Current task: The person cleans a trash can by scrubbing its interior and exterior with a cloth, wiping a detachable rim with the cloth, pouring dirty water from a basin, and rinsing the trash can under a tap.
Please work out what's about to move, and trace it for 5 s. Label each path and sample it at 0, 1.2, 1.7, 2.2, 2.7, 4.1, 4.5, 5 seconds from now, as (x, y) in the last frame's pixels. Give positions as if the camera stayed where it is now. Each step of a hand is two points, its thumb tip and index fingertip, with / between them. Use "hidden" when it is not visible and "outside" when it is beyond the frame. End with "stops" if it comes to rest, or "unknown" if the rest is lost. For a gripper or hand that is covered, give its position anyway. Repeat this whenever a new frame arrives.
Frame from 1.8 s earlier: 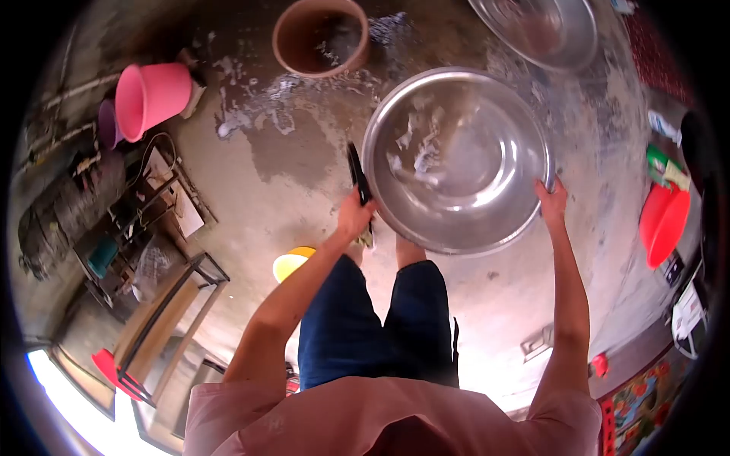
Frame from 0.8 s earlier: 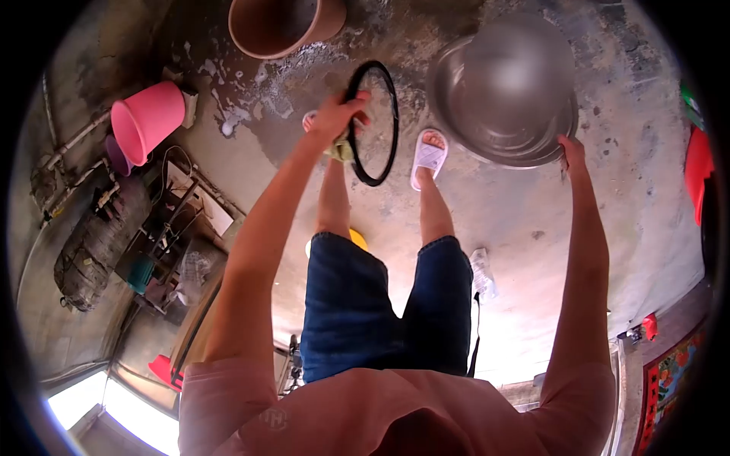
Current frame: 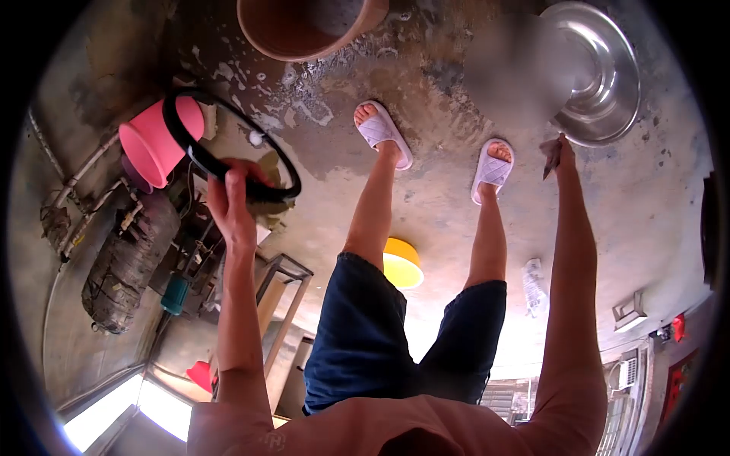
small shiny steel basin: (576, 74) (584, 61) stops
pinkish-brown trash can: (310, 21) (310, 21) (314, 6) outside outside (290, 24) outside outside
black plastic rim ring: (232, 145) outside (300, 1) outside outside outside outside outside
yellow-green cloth: (269, 192) (270, 57) (290, 79) (258, 33) (291, 74) (288, 23) outside outside
grayish-pink rag: (550, 156) (600, 110) hidden hidden hidden (520, 46) (545, 55) (561, 48)
left hand: (231, 168)/(243, 169) (344, 36)/(312, 36) (259, 45)/(267, 53) outside/(236, 13) (267, 30)/(266, 38) outside outside outside
right hand: (563, 130)/(555, 135) (598, 82)/(598, 84) outside outside outside (520, 17)/(518, 21) (544, 24)/(542, 29) (564, 22)/(558, 19)

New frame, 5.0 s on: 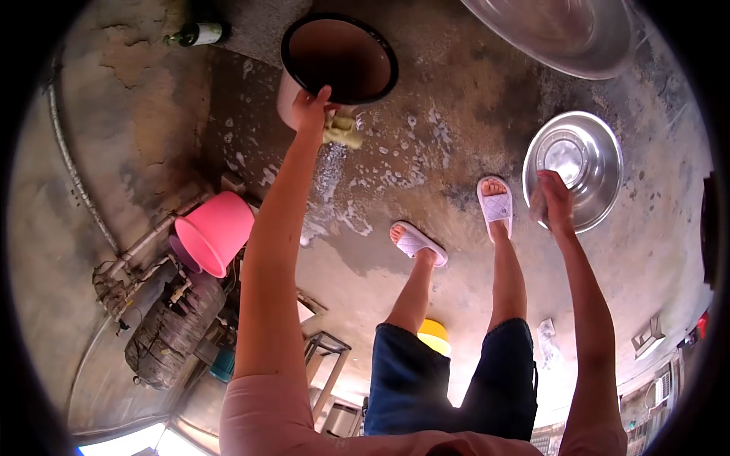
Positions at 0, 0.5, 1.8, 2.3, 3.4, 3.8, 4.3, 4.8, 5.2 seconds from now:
pinkish-brown trash can: (334, 66) (336, 124) (161, 242) (130, 205) (147, 207) (324, 394) (511, 398) (393, 390) (228, 314)
black plastic rim ring: (339, 59) (339, 120) (165, 234) (135, 198) (159, 212) (336, 394) (517, 394) (411, 395) (256, 327)
yellow-green cloth: (341, 129) (345, 218) (203, 305) (173, 284) (154, 289) (394, 448) (569, 394) (430, 425) (293, 378)
grayish-pink rag: (537, 203) (400, 186) (243, 258) outside outside outside (272, 114) (337, 302) (182, 169)
dirty gray bucket: hidden hidden outside outside outside outside (291, 152) (357, 295) (357, 295)
left hand: (331, 86)/(326, 85) (320, 175)/(320, 179) (162, 274)/(171, 271) (139, 257)/(142, 251) (143, 271)/(147, 272) (345, 454)/(357, 451) (546, 419)/(551, 417) (422, 423)/(428, 422) (278, 363)/(284, 356)
right hand: (542, 180)/(539, 174) (398, 142)/(423, 128) (200, 229)/(224, 218) unknown

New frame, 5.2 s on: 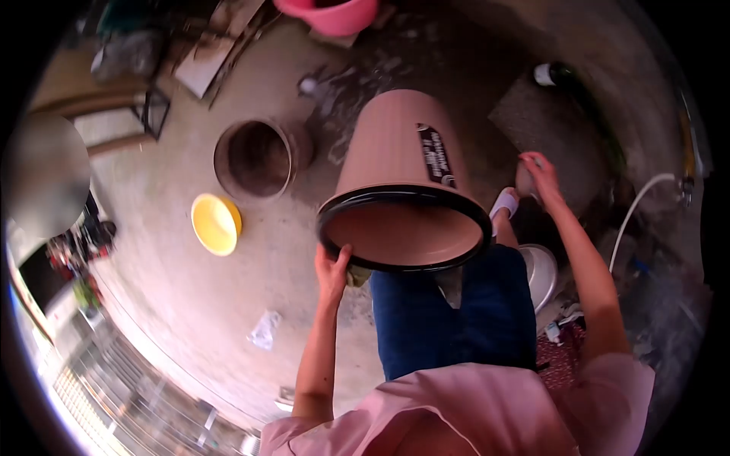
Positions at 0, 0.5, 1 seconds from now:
pinkish-brown trash can: (403, 182) (622, 163) (639, 165)
black plastic rim ring: (404, 229) (617, 173) (629, 178)
yellow-green cloth: (358, 275) (597, 163) (628, 129)
left hand: (352, 245)/(341, 233) (601, 147)/(604, 129) (622, 149)/(637, 150)
right hand: (526, 160)/(524, 157) (695, 210)/(703, 212) (658, 207)/(661, 203)

